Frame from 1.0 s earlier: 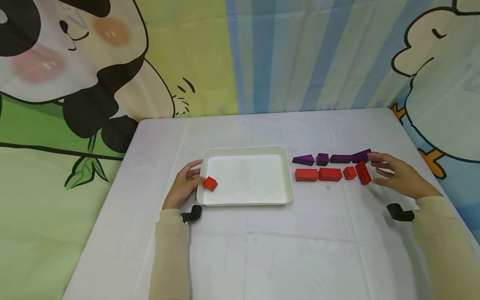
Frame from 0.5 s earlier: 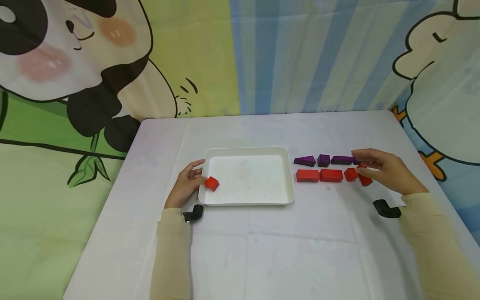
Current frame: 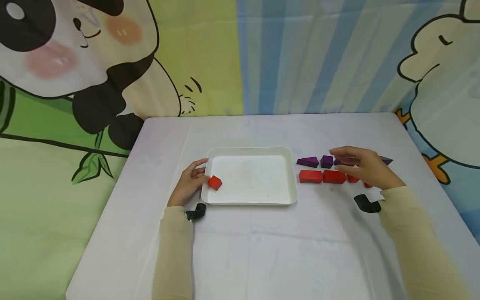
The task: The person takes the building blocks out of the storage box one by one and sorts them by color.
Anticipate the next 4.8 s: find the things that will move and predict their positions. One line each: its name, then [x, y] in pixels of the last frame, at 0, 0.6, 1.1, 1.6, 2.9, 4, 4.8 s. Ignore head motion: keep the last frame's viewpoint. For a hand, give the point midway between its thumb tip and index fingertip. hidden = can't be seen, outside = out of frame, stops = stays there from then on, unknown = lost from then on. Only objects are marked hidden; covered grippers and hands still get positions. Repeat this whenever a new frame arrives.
small red cube block: [215, 182] [215, 182] [215, 182] [215, 182] [214, 182] [231, 169] [267, 165]
right hand: [332, 162] [304, 158] [278, 159] [250, 165] [213, 179] [231, 171] [268, 166]

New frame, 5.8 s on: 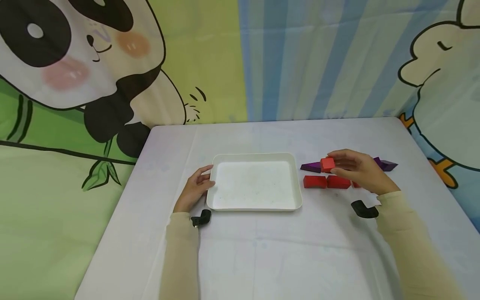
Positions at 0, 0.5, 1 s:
small red cube block: [328, 164] [358, 165] [384, 169]
right hand: [329, 164] [360, 164] [384, 168]

